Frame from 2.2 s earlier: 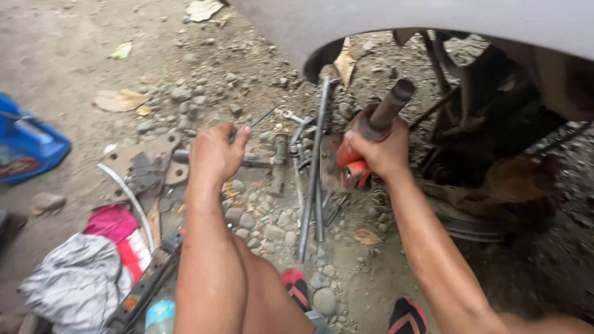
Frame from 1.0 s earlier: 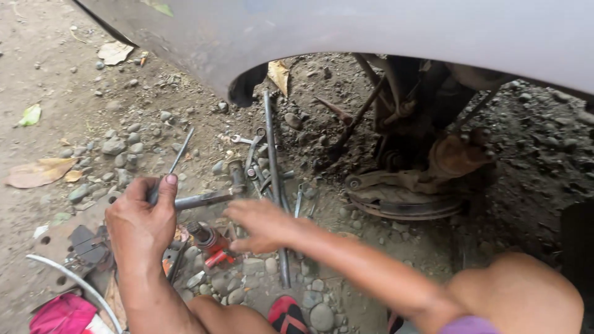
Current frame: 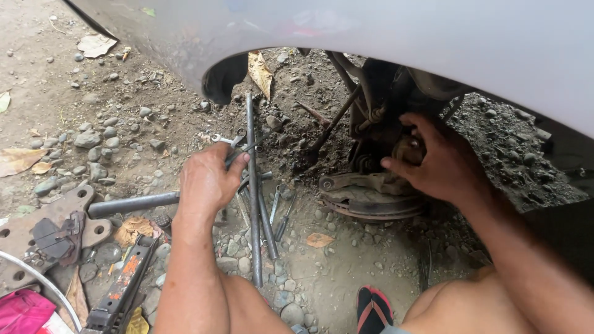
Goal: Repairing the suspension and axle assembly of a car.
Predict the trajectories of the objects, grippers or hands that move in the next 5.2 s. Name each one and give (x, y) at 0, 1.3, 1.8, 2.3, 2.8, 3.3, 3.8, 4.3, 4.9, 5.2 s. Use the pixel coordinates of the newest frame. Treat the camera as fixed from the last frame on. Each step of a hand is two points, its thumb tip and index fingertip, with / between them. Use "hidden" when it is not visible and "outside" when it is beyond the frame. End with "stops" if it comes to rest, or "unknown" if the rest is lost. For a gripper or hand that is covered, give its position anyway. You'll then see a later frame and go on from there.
small black-handled screwdriver: (239, 153) (293, 190) (302, 196) stops
ball joint with rubber boot: (410, 151) (395, 151) (398, 154) (399, 162) (401, 165) (410, 167) (403, 167) (406, 169) stops
left hand: (244, 162)/(232, 165) (297, 198)/(291, 201) (337, 152)/(334, 138) (368, 167)/(381, 161) (380, 164)/(393, 163) (383, 155)/(400, 173) (384, 168)/(396, 166) (388, 162)/(402, 171) stops
right hand: (390, 164)/(404, 121) (376, 152)/(384, 135) (388, 151)/(391, 140) (394, 157)/(396, 144) (393, 159)/(399, 146) (404, 159)/(411, 147) (398, 160)/(400, 149) (400, 163)/(406, 147) stops

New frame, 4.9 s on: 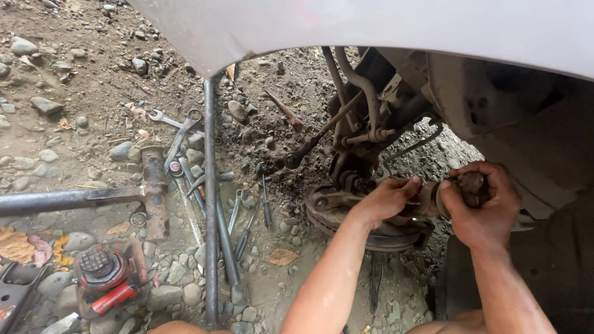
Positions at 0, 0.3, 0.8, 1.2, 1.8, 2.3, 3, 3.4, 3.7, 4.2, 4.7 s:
ball joint with rubber boot: (449, 195) (450, 196) (451, 196) (451, 196) (449, 197) (454, 196) (580, 214) (513, 178) (590, 178) outside outside
small rusty nut: hidden hidden hidden hidden hidden hidden (398, 173) hidden hidden hidden outside
left hand: (417, 178)/(423, 193) (418, 178)/(424, 193) (417, 197)/(425, 187) (416, 197)/(425, 186) (419, 180)/(424, 198) (423, 181)/(425, 197) (408, 185)/(412, 176) (426, 182)/(417, 161) outside outside outside
right hand: (448, 187)/(463, 172) (451, 187)/(463, 173) (451, 188)/(465, 173) (452, 187)/(467, 174) (449, 188)/(464, 176) (456, 185)/(468, 176) (578, 210)/(578, 200) (543, 157)/(540, 141) (588, 121)/(578, 119) outside outside

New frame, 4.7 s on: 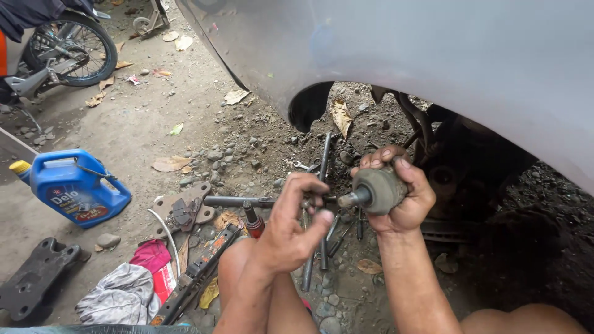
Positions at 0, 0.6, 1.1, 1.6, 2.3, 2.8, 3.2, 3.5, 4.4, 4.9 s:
ball joint with rubber boot: (376, 190) (382, 194) (383, 193) (376, 198) (373, 199) (372, 201) (371, 211) (373, 207) (378, 201) (373, 205)
small rusty nut: (309, 201) (313, 211) (335, 201) (328, 208) (327, 206) (326, 209) (323, 218) (325, 217) (333, 210) hidden
left hand: (326, 208)/(329, 186) (329, 228)/(325, 197) (342, 214)/(337, 191) (334, 215)/(332, 198) (340, 220)/(331, 198) (330, 217)/(328, 195) (328, 223)/(328, 207) (328, 223)/(318, 186) (336, 240)/(330, 200) (344, 219)/(347, 210)
right hand: (403, 165)/(388, 158) (410, 172)/(393, 162) (408, 175)/(397, 163) (391, 185)/(385, 171) (388, 187)/(384, 173) (402, 179)/(383, 172) (424, 189)/(397, 172) (423, 184)/(400, 170) (416, 174)/(405, 162) (407, 178)/(392, 166)

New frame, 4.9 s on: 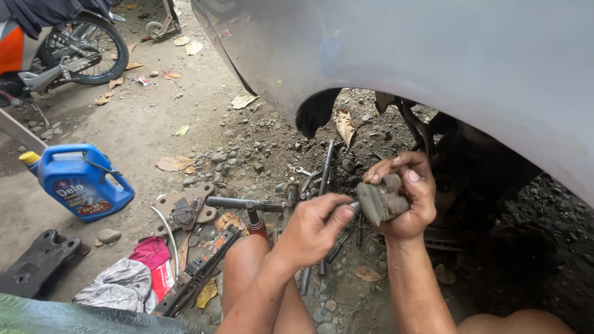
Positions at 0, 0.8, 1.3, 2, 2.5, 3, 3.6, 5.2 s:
ball joint with rubber boot: (379, 201) (354, 214) (380, 255) (390, 265) (403, 267) (414, 271) (414, 257) (442, 293)
left hand: (351, 212)/(354, 206) (348, 236)/(349, 234) (375, 271)/(362, 271) (379, 278)/(366, 274) (389, 281)/(375, 275) (400, 283)/(384, 277) (398, 271)/(386, 278) (417, 310)/(396, 305)
right hand: (411, 177)/(398, 165) (364, 201)/(354, 201) (393, 241)/(380, 244) (409, 253)/(393, 253) (422, 255)/(407, 256) (434, 262)/(417, 260) (441, 272)/(417, 237) (463, 291)/(440, 277)

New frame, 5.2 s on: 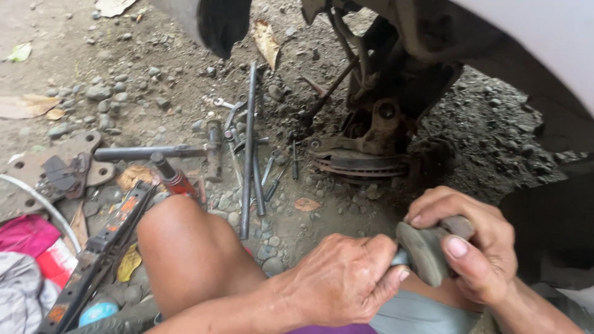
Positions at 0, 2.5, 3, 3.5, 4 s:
ball joint with rubber boot: (427, 250) (62, 215) (87, 224) (101, 225) (84, 186)
left hand: (401, 272)/(376, 268) (84, 210)/(79, 215) (71, 225)/(87, 225) (77, 231)/(93, 229) (231, 129)/(226, 136)

